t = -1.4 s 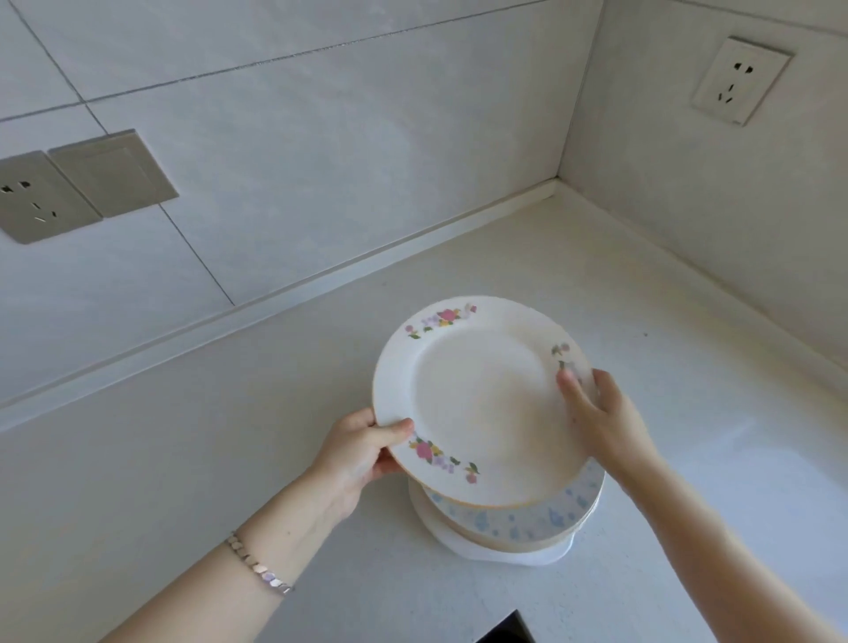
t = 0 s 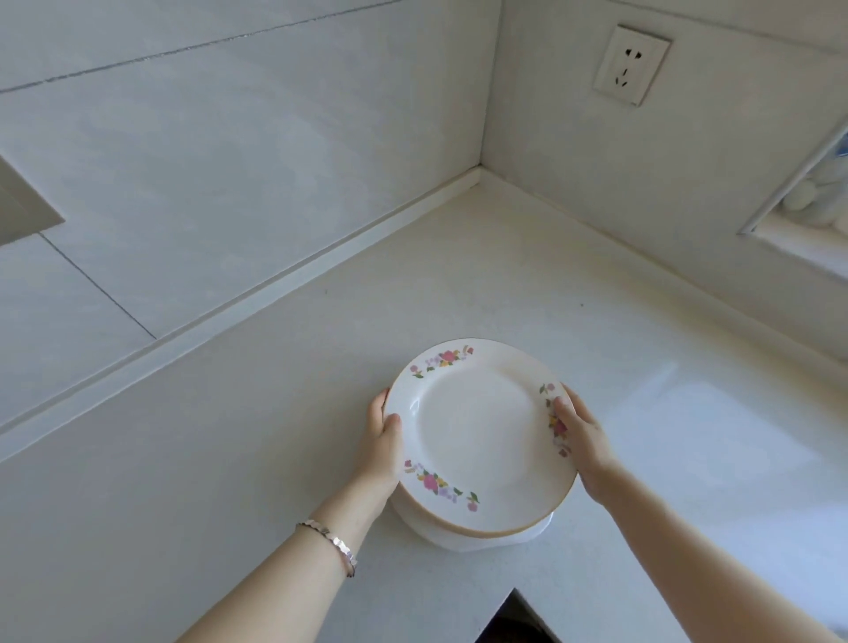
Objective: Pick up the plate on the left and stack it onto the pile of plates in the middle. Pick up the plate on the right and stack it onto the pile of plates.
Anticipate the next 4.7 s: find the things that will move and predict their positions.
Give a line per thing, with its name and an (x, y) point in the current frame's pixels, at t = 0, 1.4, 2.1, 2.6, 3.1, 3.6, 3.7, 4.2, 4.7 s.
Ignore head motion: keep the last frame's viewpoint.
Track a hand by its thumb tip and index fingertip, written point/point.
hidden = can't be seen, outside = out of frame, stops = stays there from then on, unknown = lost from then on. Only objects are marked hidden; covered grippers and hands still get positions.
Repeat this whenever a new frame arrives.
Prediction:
pink floral plate: (482, 436) hidden hidden (525, 467) (525, 467) hidden hidden hidden hidden
orange floral plate: hidden outside outside (781, 553) (517, 420) (471, 435) (471, 434) (464, 431) hidden
blue patterned plate: hidden outside outside outside (746, 417) (654, 399) (650, 402) (616, 414) (524, 434)
left hand: (394, 417)/(399, 388) outside outside (686, 463)/(702, 477) (439, 401)/(449, 409) (393, 403)/(397, 417) (394, 396)/(384, 416) (408, 374)/(401, 368) (399, 381)/(403, 363)
right hand: (554, 394)/(541, 379) outside outside outside (740, 486)/(731, 461) (678, 465)/(667, 442) (674, 465)/(665, 441) (650, 471)/(644, 454) (576, 447)/(582, 470)

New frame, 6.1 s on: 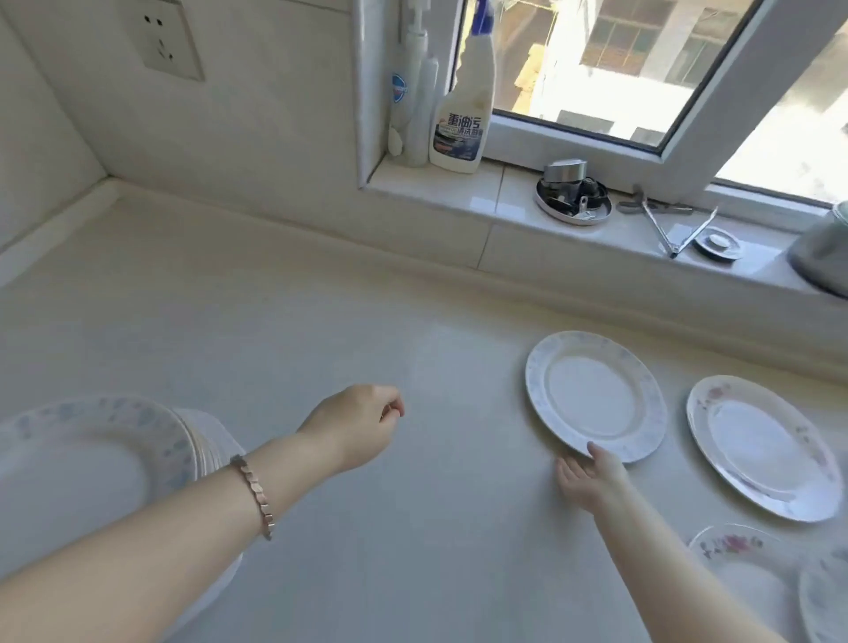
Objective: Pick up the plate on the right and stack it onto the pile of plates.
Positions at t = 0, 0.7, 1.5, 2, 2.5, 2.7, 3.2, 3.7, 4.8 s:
blue patterned plate: (595, 396) (445, 416) (11, 551) outside outside outside outside stops
pink floral plate: (755, 583) (755, 583) (755, 583) (755, 583) (755, 583) (755, 583) (755, 583) (755, 583) outside
blue patterned plate: (828, 603) (828, 603) (828, 603) (828, 603) (828, 603) (828, 603) (828, 603) (828, 603) (843, 616)
left hand: (390, 402)/(402, 408) (359, 366)/(354, 384) outside outside outside outside (378, 450)/(384, 465) (693, 561)/(715, 571) (677, 565)/(691, 583)
right hand: (578, 440)/(567, 455) (518, 453)/(506, 437) (174, 493)/(187, 475) (146, 460)/(198, 418) (175, 474)/(153, 481) (154, 473)/(186, 468) (456, 517)/(452, 544) outside outside

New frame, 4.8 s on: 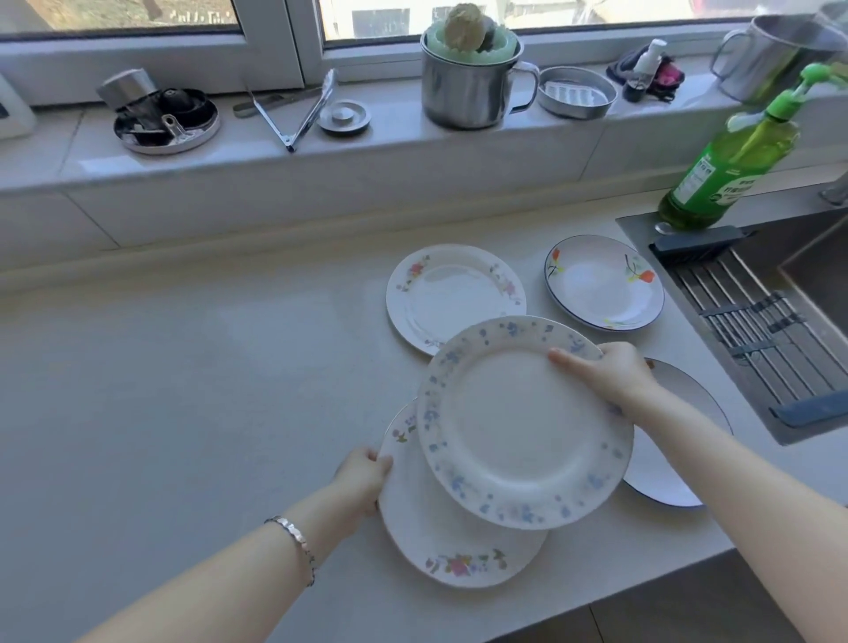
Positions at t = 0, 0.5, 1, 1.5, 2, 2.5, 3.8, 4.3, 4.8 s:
pink floral plate: (457, 497) (253, 490) outside outside outside outside hidden hidden hidden
blue patterned plate: (525, 420) (408, 413) outside outside outside outside outside outside outside
left hand: (385, 456)/(388, 469) (139, 432)/(157, 442) outside outside outside outside outside outside outside
right hand: (547, 352)/(566, 373) (456, 369)/(451, 392) outside/(43, 476) outside outside outside outside outside outside

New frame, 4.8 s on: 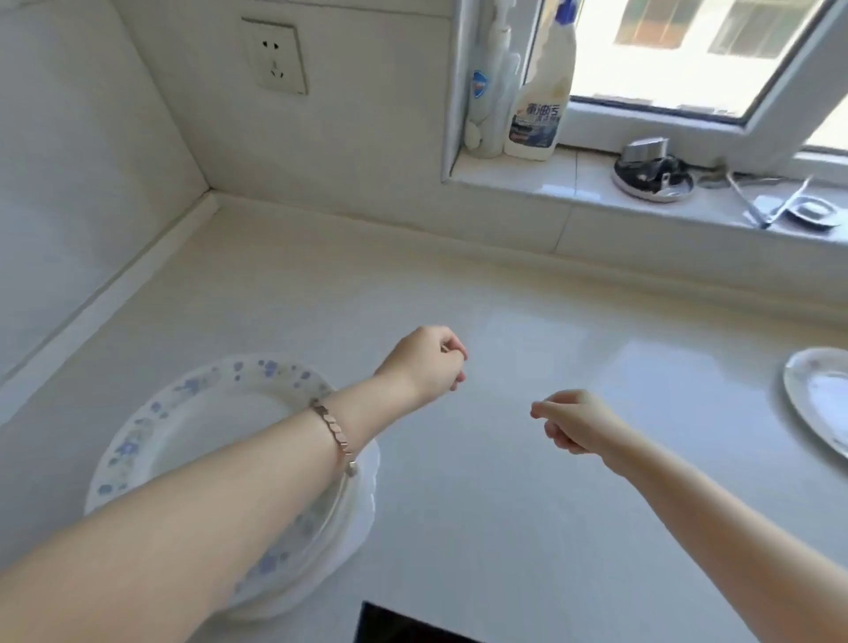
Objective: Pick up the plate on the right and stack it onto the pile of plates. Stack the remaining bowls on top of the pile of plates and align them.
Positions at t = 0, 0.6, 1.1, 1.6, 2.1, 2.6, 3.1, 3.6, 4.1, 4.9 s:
pink floral plate: (824, 398) (824, 398) (847, 411) outside (827, 478) (740, 450) (444, 396) (229, 454) (228, 463) (225, 499)
blue-rimmed tulip dish: hidden outside outside outside outside outside (663, 336) (414, 321) (367, 325) (278, 405)
left hand: (450, 354)/(468, 360) (764, 400)/(788, 410) (798, 415)/(795, 421) outside (843, 407)/(832, 439) (765, 381)/(738, 411) (392, 333)/(378, 367) (91, 436)/(135, 460) (126, 470)/(92, 511) (101, 481)/(100, 453)
right hand: (535, 414)/(532, 421) outside outside outside outside outside (664, 395)/(663, 401) (427, 379)/(418, 386) (387, 377)/(379, 383) (330, 437)/(329, 456)

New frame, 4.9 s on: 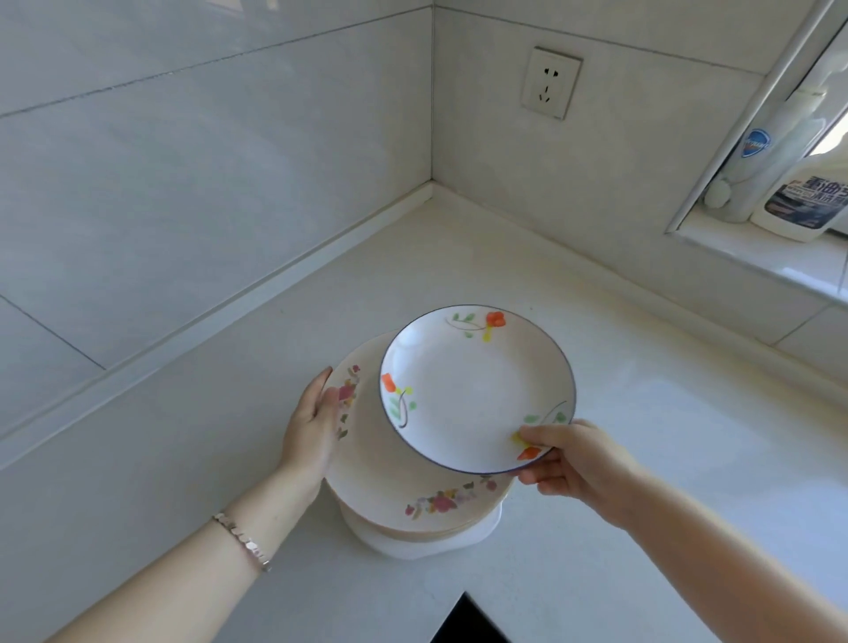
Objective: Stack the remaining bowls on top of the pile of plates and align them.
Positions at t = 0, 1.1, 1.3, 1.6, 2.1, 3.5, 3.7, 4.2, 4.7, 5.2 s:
pink floral plate: (404, 444) (418, 513) stops
blue-rimmed tulip dish: (477, 388) (426, 411) (413, 402) (413, 402) (413, 402) (413, 402) (413, 402) (413, 402) hidden hidden
blue-rimmed tulip dish: outside outside outside outside outside outside (712, 454) (431, 393) (430, 410) (429, 405)
left hand: (333, 387)/(332, 365) (342, 350)/(337, 337) (479, 332)/(483, 320) (727, 465)/(723, 484) outside (844, 485)/(833, 529) (631, 387)/(612, 427) (357, 350)/(325, 389) (354, 367)/(321, 391) (295, 427)/(311, 457)
right hand: (515, 436)/(516, 453) (502, 408)/(530, 454) (579, 413)/(579, 462) (829, 570)/(820, 589) outside outside (806, 497)/(814, 491) (499, 400)/(502, 373) (494, 411)/(509, 391) (532, 427)/(512, 455)

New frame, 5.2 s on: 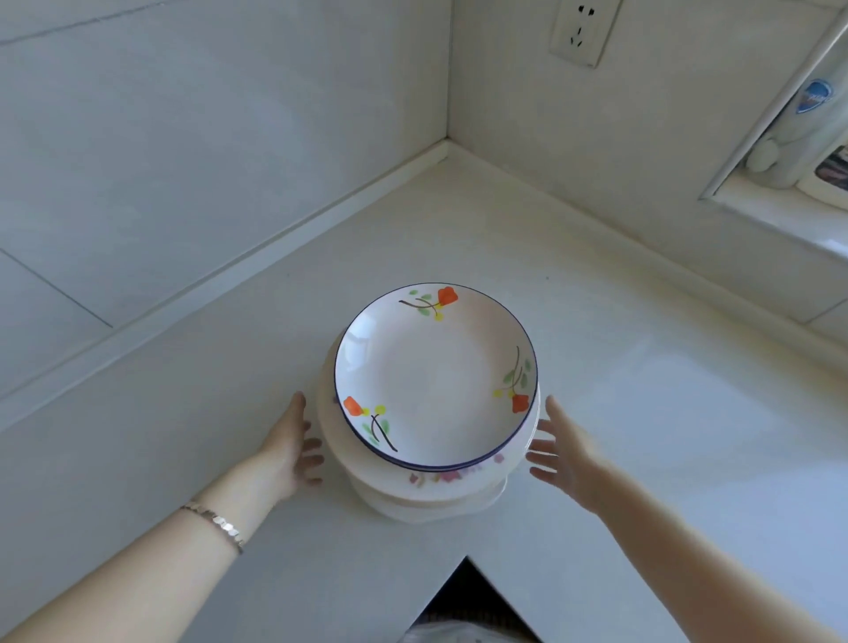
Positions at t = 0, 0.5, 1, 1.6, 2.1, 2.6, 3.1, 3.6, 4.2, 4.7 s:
pink floral plate: (427, 481) (427, 481) (437, 419) (445, 247) (444, 200) (446, 202) (445, 167) stops
blue-rimmed tulip dish: hidden hidden hidden (442, 266) (448, 210) (449, 205) (450, 163) (453, 159) (453, 150) (453, 150)
blue-rimmed tulip dish: (436, 375) (436, 375) (438, 331) (451, 203) (456, 155) (456, 151) (453, 118) (457, 115) stops
pile of plates with white scalloped base: (427, 499) (427, 499) (434, 441) (448, 272) (447, 227) (448, 230) (447, 200) stops
left hand: (300, 391)/(317, 421) (332, 445)/(362, 449) (339, 402)/(359, 388) (373, 240)/(383, 258) (386, 249)/(395, 245) (408, 258)/(406, 263) (408, 229)/(405, 232) (408, 226)/(407, 225) (397, 97)/(417, 119) (394, 90)/(409, 111)
right hand: (543, 400)/(520, 427) (502, 467)/(505, 464) (506, 427)/(506, 422) (491, 310)/(494, 308) (473, 275)/(475, 274) (497, 260)/(498, 257) (490, 234)/(495, 233) (491, 232)/(495, 233) (510, 102)/(485, 120) (509, 99)/(499, 107)

